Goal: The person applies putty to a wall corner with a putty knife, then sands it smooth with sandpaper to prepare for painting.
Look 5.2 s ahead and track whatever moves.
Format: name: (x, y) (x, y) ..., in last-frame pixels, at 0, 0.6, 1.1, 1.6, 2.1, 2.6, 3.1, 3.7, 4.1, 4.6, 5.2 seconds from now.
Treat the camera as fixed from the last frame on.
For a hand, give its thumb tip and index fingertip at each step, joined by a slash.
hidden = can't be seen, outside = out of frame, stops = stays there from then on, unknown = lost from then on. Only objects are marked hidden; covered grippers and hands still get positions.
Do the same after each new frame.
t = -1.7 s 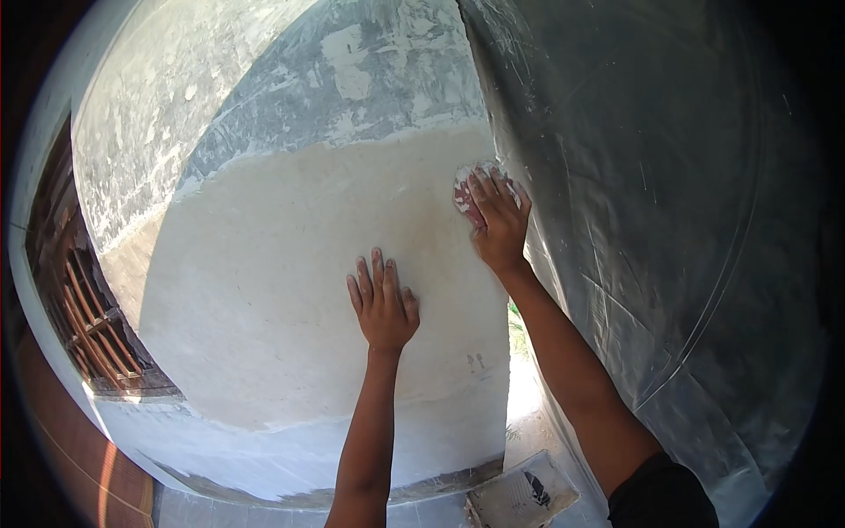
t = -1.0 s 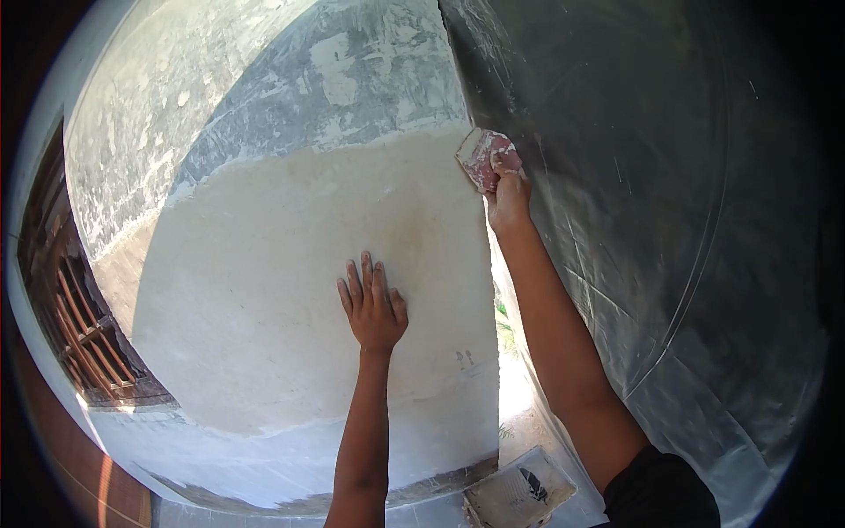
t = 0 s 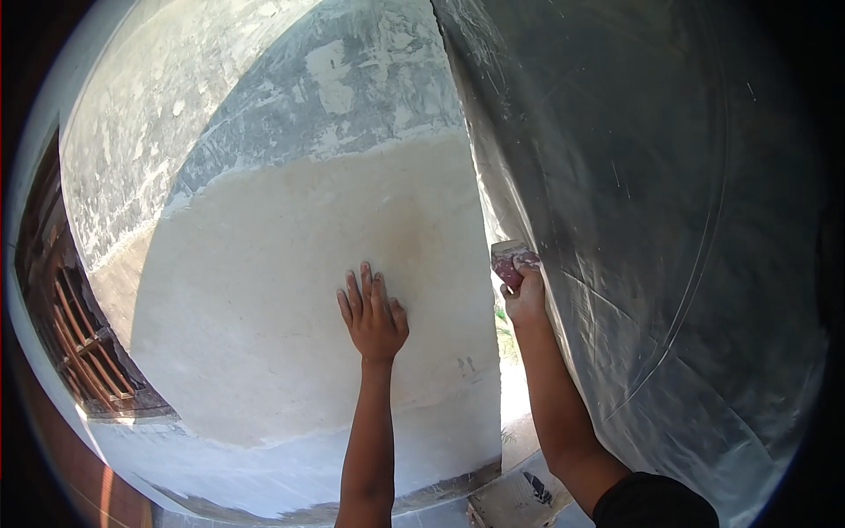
red plastic putty scraper: (512, 261) (466, 164) (462, 172) (488, 229) (448, 243) (446, 229) (430, 207) (465, 318) (535, 472) (538, 489) (540, 477)
left hand: (390, 301)/(376, 274) (389, 303)/(375, 275) (389, 300)/(376, 274) (390, 302)/(377, 277) (390, 303)/(375, 276) (390, 305)/(377, 280) (393, 306)/(375, 279) (405, 341)/(386, 318) (469, 506)/(454, 491) (498, 523)/(486, 511) (500, 522)/(490, 513)
right hand: (512, 260)/(514, 255) (470, 191)/(468, 158) (460, 198)/(459, 171) (481, 230)/(480, 214) (444, 265)/(447, 231) (442, 253)/(439, 221) (441, 212)/(421, 199) (457, 338)/(452, 315) (535, 470)/(529, 467) (538, 489)/(536, 486) (537, 487)/(535, 480)

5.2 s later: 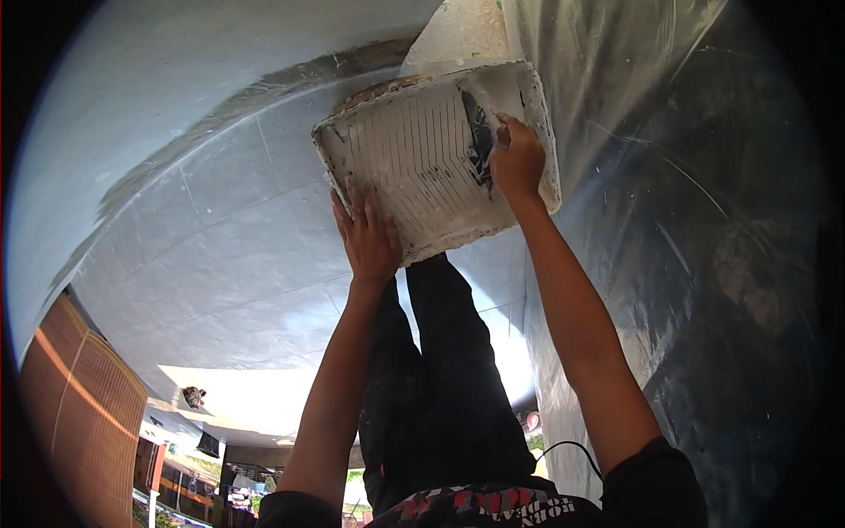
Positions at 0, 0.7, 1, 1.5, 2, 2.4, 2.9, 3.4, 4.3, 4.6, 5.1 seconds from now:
red plastic putty scraper: (500, 132) (481, 168) (494, 200) hidden hidden hidden hidden hidden hidden hidden hidden
left hand: (386, 216)/(367, 186) (387, 217)/(369, 187) (376, 230)/(349, 189) unknown
right hand: (485, 152)/(486, 130) (481, 185)/(485, 176) (491, 206)/(484, 184) unknown

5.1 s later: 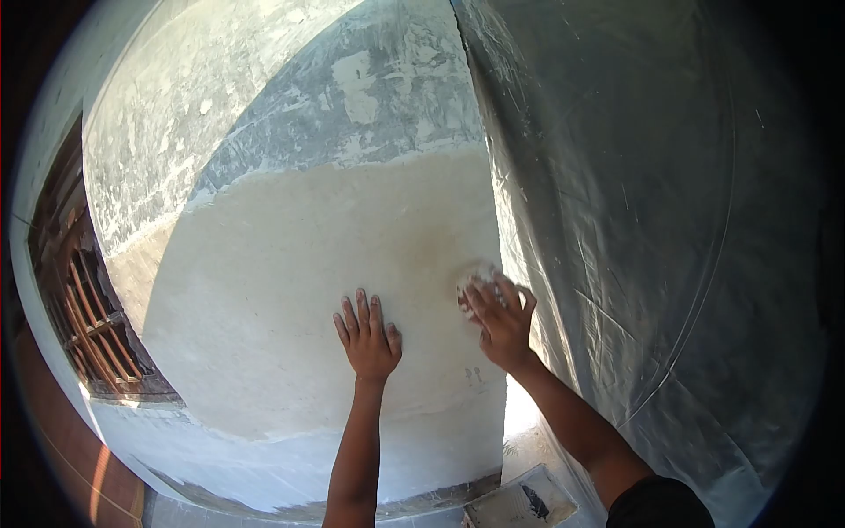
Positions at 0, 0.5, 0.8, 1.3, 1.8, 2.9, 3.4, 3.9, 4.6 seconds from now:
red plastic putty scraper: (477, 292) (487, 327) (491, 423) (544, 501) (529, 492) (518, 502) (524, 504) (531, 493) (530, 503)
right hand: (478, 314)/(469, 289) (483, 346)/(477, 324) (493, 435)/(485, 419) (547, 505)/(540, 498) (531, 497)/(532, 490) (523, 500)/(518, 495) (527, 505)/(523, 500) (534, 492)/(532, 489) (533, 505)/(534, 501)

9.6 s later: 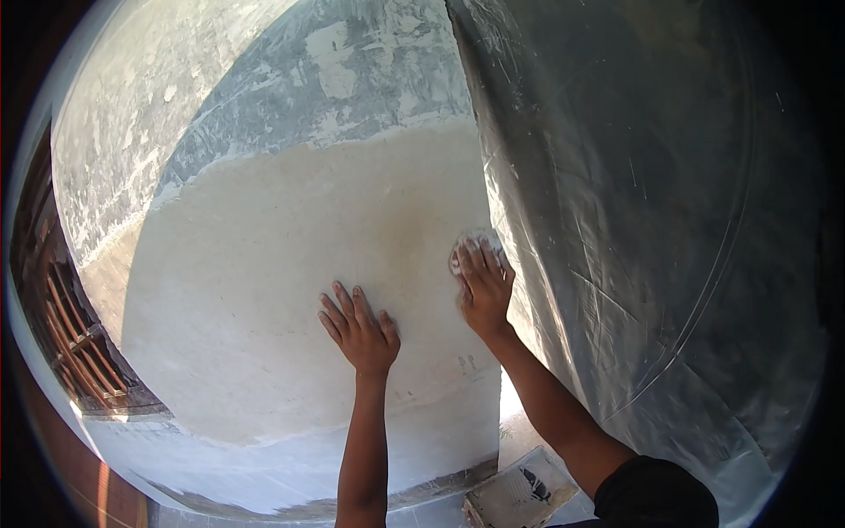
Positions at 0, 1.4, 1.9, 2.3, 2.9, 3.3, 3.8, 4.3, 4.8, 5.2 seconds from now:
red plastic putty scraper: (471, 255) (443, 356) (415, 234) (411, 350) (451, 404) (530, 485) (536, 474) (525, 469) (534, 467) (535, 483)
left hand: (379, 313)/(353, 288) (392, 358)/(374, 335) (340, 333)/(324, 306) (357, 385)/(345, 363) (398, 489)/(387, 477) outside (493, 518)/(489, 510) stops
right hand: (466, 276)/(460, 249) (445, 373)/(431, 356) (415, 264)/(400, 235) (421, 368)/(403, 350) (457, 425)/(441, 414) (533, 486)/(526, 484) (539, 479)/(533, 473) (525, 475)/(522, 470) (532, 477)/(529, 470) (535, 490)/(530, 485)

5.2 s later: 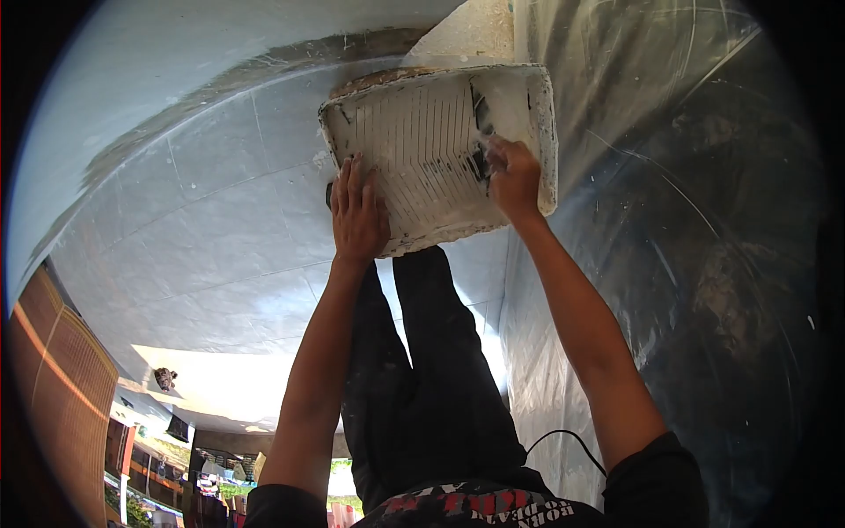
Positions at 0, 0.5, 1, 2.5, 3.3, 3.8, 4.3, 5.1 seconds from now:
red plastic putty scraper: (491, 148) (491, 150) (480, 160) (487, 196) hidden hidden hidden hidden
left hand: (377, 198)/(372, 172) (377, 193)/(363, 162) (377, 193)/(365, 161) (380, 217)/(358, 170) unknown
right hand: (485, 162)/(480, 145) (489, 164)/(490, 150) (480, 165)/(481, 149) (493, 202)/(487, 188) unknown

